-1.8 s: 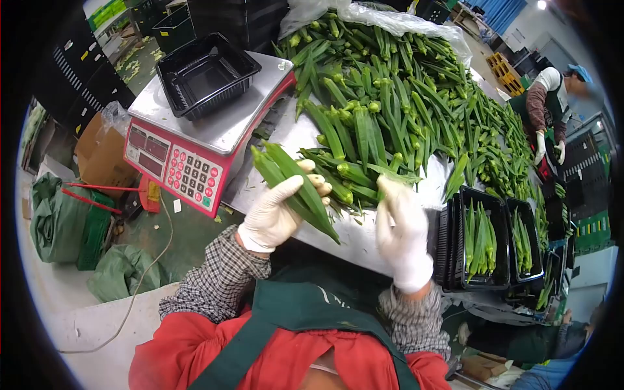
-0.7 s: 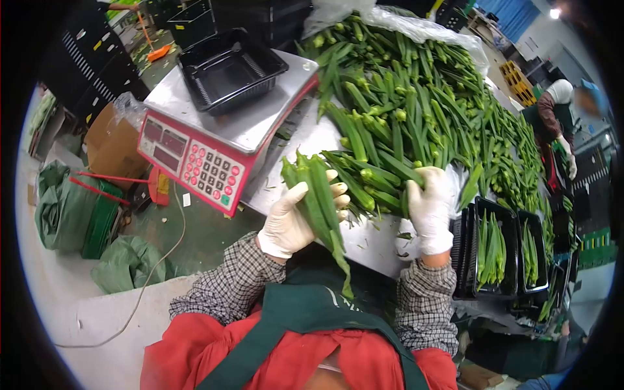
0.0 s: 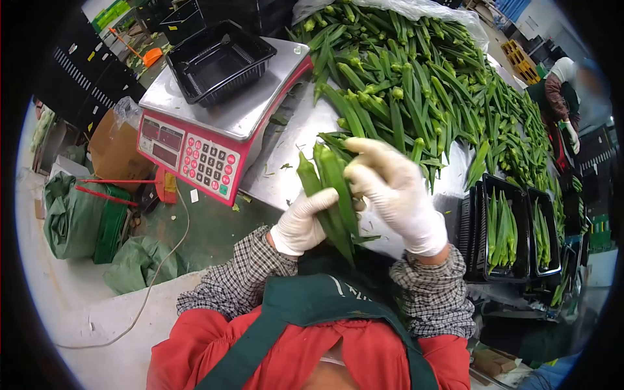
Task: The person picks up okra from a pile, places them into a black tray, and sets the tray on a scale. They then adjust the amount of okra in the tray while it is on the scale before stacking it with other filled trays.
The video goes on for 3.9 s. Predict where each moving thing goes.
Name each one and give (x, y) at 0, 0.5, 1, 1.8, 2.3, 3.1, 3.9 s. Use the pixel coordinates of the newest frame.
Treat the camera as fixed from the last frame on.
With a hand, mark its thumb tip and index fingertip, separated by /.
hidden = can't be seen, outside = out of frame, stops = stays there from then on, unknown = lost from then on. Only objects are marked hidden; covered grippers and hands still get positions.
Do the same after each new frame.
bunch of green okra: (330, 197) (303, 189) (312, 190) (332, 192) (343, 195) (212, 59) (216, 57)
left hand: (330, 192)/(349, 172) (287, 181)/(310, 161) (297, 178)/(326, 160) (309, 179)/(346, 164) (341, 203)/(359, 169) (186, 29)/(227, 19) (386, 204)/(399, 201)
right hand: (354, 170)/(350, 148) (376, 169)/(380, 142) (447, 145)/(435, 128) (390, 217)/(377, 191) (369, 168)/(367, 147) (418, 156)/(401, 114) (389, 232)/(393, 215)

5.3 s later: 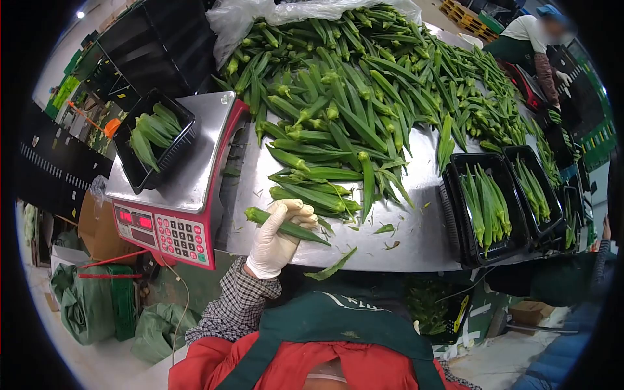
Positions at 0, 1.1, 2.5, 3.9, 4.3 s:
right hand: (420, 319)/(399, 322) (371, 128)/(370, 125) (350, 177)/(348, 157) (318, 160)/(321, 134) (328, 160)/(332, 145)

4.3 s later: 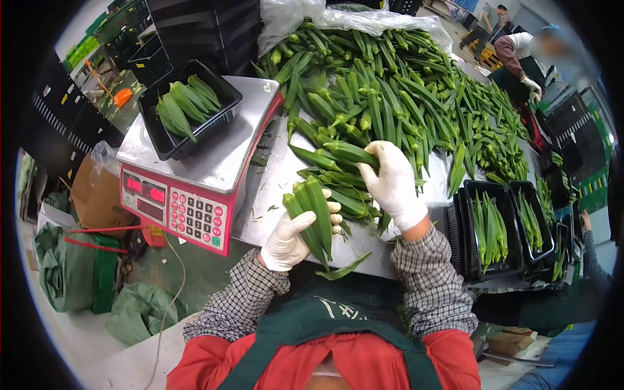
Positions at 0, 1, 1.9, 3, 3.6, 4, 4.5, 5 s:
bunch of green okra: (312, 216) (310, 212) (310, 216) (115, 115) (188, 101) (175, 109) (156, 112) (156, 112)
left hand: (312, 214)/(326, 192) (303, 203)/(319, 185) (307, 209)/(321, 188) (134, 70)/(150, 52) (174, 71)/(170, 72) (163, 123)/(186, 92) (133, 60)/(137, 42) (124, 83)/(123, 57)
right hand: (361, 166)/(369, 152) (334, 236)/(335, 224) (393, 146)/(401, 138) (361, 227)/(355, 202) (371, 240)/(366, 225) (379, 241)/(370, 233) stops

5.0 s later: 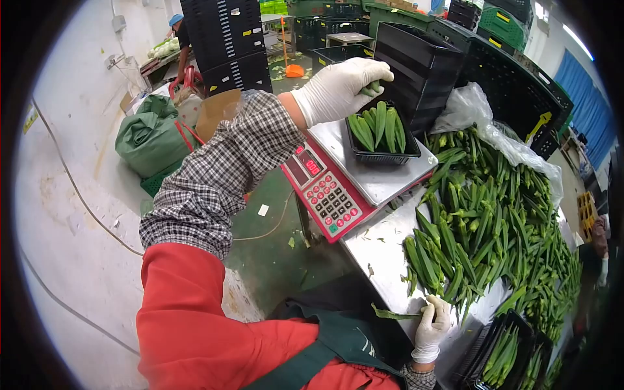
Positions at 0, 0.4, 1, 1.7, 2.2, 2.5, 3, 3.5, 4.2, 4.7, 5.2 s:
black plastic tray: (381, 136) (381, 136) (381, 136) (381, 136) (381, 136) (380, 139) (532, 304) (513, 366) (520, 353) stops
bunch of green okra: (377, 130) (377, 130) (377, 130) (377, 130) (377, 130) (389, 132) (541, 306) (518, 365) (520, 350) stops
left hand: (378, 92)/(388, 78) (414, 134)/(430, 122) (437, 146)/(448, 129) (336, 78)/(329, 77) (350, 104)/(337, 116) (346, 120)/(342, 121) (523, 270)/(526, 272) (517, 352)/(508, 350) (526, 326)/(513, 326) (478, 54)/(469, 40) (442, 45)/(430, 34)

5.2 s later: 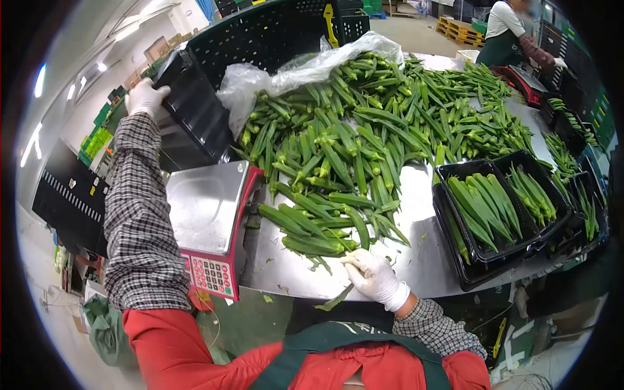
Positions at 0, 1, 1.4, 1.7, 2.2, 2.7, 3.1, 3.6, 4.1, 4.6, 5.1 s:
black plastic tray: (180, 83) (190, 212) stops
bunch of green okra: hidden (302, 225) (289, 284) (286, 263) (289, 268) (295, 279) (290, 281) (293, 277) (289, 280) (294, 283) (289, 275)
left hand: (165, 86)/(153, 88) (283, 278)/(295, 262) (271, 275)/(286, 267) (268, 262)/(278, 248) (272, 267)/(282, 249) (267, 270)/(290, 257) (268, 284)/(283, 265) (276, 279)/(287, 263) (264, 278)/(283, 263) (262, 283)/(290, 262) (260, 278)/(280, 253)
right hand: (350, 265)/(345, 262) (328, 245)/(327, 240) (295, 229)/(300, 222) (305, 275)/(305, 258) (295, 279)/(292, 269) (316, 252)/(295, 242) (320, 258)/(318, 247) (298, 286)/(291, 279) (344, 245)/(340, 232) (316, 239)/(302, 231) (336, 184)/(335, 175)

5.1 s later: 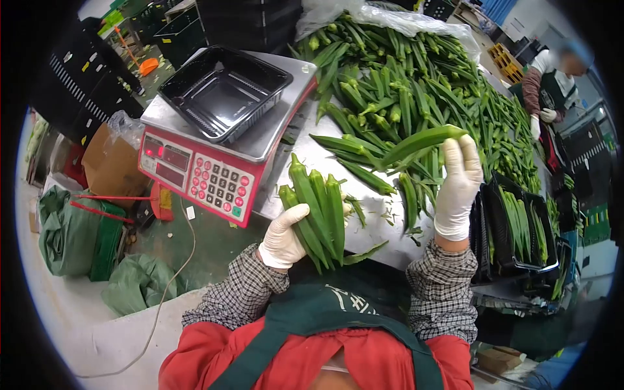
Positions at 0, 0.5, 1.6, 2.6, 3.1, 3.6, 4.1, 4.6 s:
bunch of green okra: (317, 213) (326, 211) (221, 81) (218, 87) stops
bunch of green okra: hidden hidden hidden (305, 184) (326, 220) (314, 203) (324, 207) (327, 191)
left hand: (305, 208)/(328, 184) (314, 201)/(335, 182) (193, 44)/(202, 45) (324, 192)/(333, 187) (330, 205)/(350, 204) (312, 190)/(333, 184) (323, 189)/(343, 189) (328, 188)/(343, 171)
right hand: (446, 141)/(446, 132) (357, 177)/(357, 172) (399, 194)/(389, 187) (377, 186)/(377, 173) (374, 180)/(363, 167) (363, 171)/(366, 147) (346, 205)/(342, 182) (335, 192)/(349, 156)

